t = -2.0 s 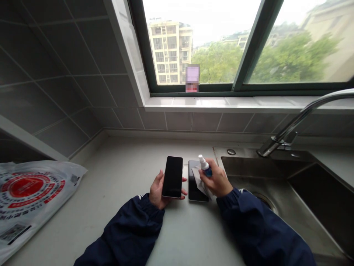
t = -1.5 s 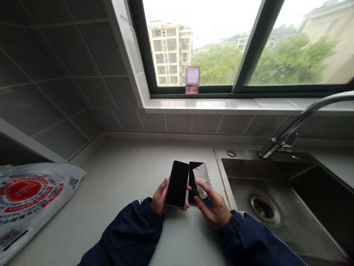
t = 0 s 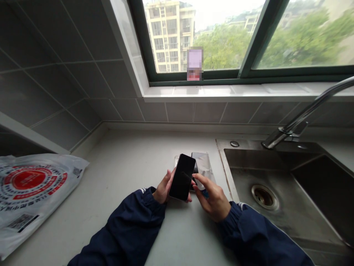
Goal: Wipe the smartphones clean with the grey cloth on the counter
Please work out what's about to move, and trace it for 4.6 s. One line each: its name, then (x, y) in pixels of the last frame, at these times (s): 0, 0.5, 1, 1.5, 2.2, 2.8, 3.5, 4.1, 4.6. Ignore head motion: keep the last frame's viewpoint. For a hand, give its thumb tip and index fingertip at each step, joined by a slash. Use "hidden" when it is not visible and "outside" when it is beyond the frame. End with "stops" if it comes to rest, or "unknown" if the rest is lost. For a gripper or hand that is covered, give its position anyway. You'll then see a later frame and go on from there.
small spray bottle: (201, 188) (206, 183) (197, 193) (214, 149) (206, 144) stops
grey cloth: (204, 165) (204, 165) (204, 165) (204, 165) (204, 165) (206, 165) (217, 171) (189, 184) (189, 179)
left hand: (170, 169)/(189, 170) (171, 171)/(190, 170) (167, 165)/(186, 165) stops
right hand: (197, 189)/(193, 175) (201, 184)/(200, 169) (195, 196)/(191, 177) (210, 148)/(211, 144) (213, 154)/(217, 147) (209, 176)/(208, 176) (223, 164)/(223, 165) (192, 193)/(187, 182) (181, 208)/(180, 180)

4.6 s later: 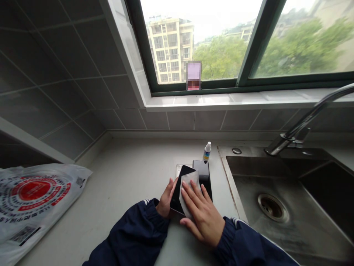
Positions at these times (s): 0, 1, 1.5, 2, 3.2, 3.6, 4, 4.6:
lilac smartphone with black screen: (183, 189) (186, 191) (186, 197) (186, 198) (181, 195) (182, 196) (185, 198) (185, 190)
grey cloth: (189, 190) (185, 187) (195, 184) (194, 184) (199, 180) (198, 181) (197, 183) (179, 197)
left hand: (172, 177)/(188, 173) (169, 179)/(189, 179) (176, 184)/(190, 175) (175, 186)/(189, 175) (171, 177)/(192, 178) (173, 179)/(191, 177) (175, 183)/(191, 178) (166, 177)/(191, 187)
right hand: (183, 220)/(181, 190) (179, 218)/(176, 190) (188, 197)/(189, 175) (186, 199)/(188, 175) (196, 198)/(191, 179) (193, 196)/(194, 174) (188, 199)/(191, 174) (169, 240)/(167, 205)

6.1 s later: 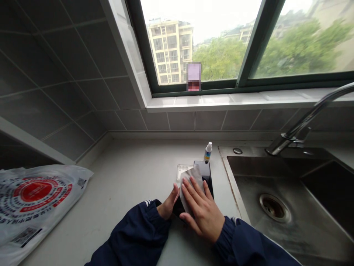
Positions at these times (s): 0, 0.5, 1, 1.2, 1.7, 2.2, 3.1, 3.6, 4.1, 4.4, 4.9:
lilac smartphone with black screen: (188, 195) (183, 187) (182, 185) (184, 185) (189, 192) (183, 191) (183, 185) (186, 187) (186, 188) (186, 191) (185, 199)
grey cloth: (190, 185) (179, 197) (181, 195) (182, 194) (192, 186) (192, 183) (182, 198) (185, 193) (186, 191) (191, 187) (198, 181)
left hand: (176, 183)/(195, 180) (167, 176)/(186, 183) (166, 175)/(189, 176) (169, 177)/(192, 179) (175, 183)/(193, 179) (173, 178)/(188, 173) (172, 175)/(186, 174) (174, 179)/(189, 176) (174, 178)/(189, 177) (174, 182)/(193, 181) (176, 185)/(194, 176)
right hand: (183, 213)/(182, 186) (172, 235)/(167, 207) (175, 230)/(169, 204) (178, 230)/(171, 202) (186, 208)/(183, 185) (193, 202)/(189, 182) (184, 229)/(174, 209) (184, 221)/(176, 199) (185, 217)/(177, 197) (188, 210)/(182, 191) (196, 199)/(192, 180)

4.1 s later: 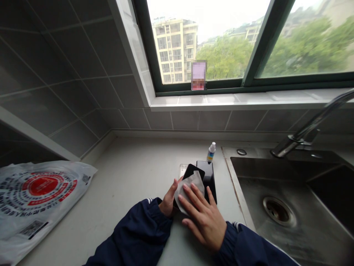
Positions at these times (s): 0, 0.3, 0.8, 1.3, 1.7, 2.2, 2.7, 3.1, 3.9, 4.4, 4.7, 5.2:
lilac smartphone with black screen: (189, 188) (189, 191) (188, 199) (190, 201) (188, 190) (184, 183) (188, 187) (190, 193) (192, 203) (193, 206) (192, 203) (192, 199)
grey cloth: (189, 191) (194, 187) (201, 181) (198, 185) (191, 190) (187, 194) (188, 192) (196, 185) (200, 185) (198, 183) (198, 187) (195, 186)
left hand: (177, 178)/(192, 177) (177, 182)/(196, 182) (179, 184)/(197, 176) (182, 190)/(198, 179) (174, 179)/(195, 180) (168, 175)/(183, 171) (171, 179)/(188, 175) (180, 189)/(194, 180) (185, 193)/(201, 180) (185, 194)/(204, 183) unknown
right hand: (187, 217)/(179, 197) (191, 210)/(184, 191) (199, 199)/(195, 181) (196, 202)/(196, 180) (183, 224)/(179, 196) (181, 232)/(174, 204) (181, 224)/(176, 198) (188, 209)/(186, 186) (204, 196)/(202, 176) (200, 199)/(194, 183) (193, 203)/(188, 194) (187, 213)/(180, 199)

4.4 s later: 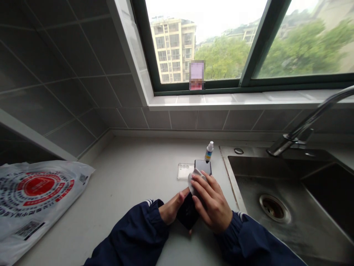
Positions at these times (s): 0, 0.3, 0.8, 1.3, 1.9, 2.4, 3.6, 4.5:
lilac smartphone with black screen: (191, 204) (191, 201) (190, 198) (190, 201) (184, 192) (184, 187) (189, 198) (185, 195)
grey cloth: (196, 182) (196, 186) (193, 184) (200, 186) (196, 188) (188, 190) (197, 188) (196, 186)
right hand: (198, 197)/(192, 181) (191, 201)/(186, 192) (185, 211)/(178, 197) (205, 192)/(202, 174) (196, 201)/(199, 178) (193, 214)/(184, 196) (198, 200)/(194, 182) (202, 200)/(190, 192)

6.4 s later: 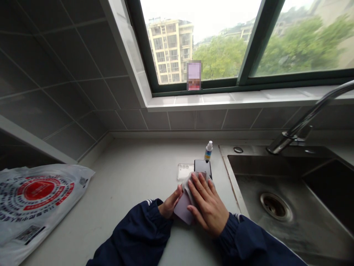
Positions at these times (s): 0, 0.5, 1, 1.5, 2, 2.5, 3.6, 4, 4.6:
lilac smartphone with black screen: (187, 200) (191, 191) (185, 195) (185, 189) (186, 191) (186, 194) (188, 190) (186, 188) (185, 187)
grey cloth: (195, 186) (187, 202) (193, 185) (187, 196) (187, 200) (196, 193) (181, 205) (183, 202) (182, 200)
left hand: (181, 185)/(197, 179) (173, 177)/(191, 174) (172, 176)/(189, 172) (168, 174)/(185, 170) (169, 174)/(189, 173) (169, 174)/(191, 174) (169, 174)/(188, 173) (170, 175)/(186, 171) (171, 174)/(186, 170)
right hand: (191, 205)/(189, 182) (179, 231)/(173, 202) (194, 204)/(190, 182) (190, 213)/(183, 194) (188, 223)/(179, 208) (202, 196)/(195, 188) (183, 231)/(173, 211) (185, 225)/(173, 206) (187, 222)/(175, 204)

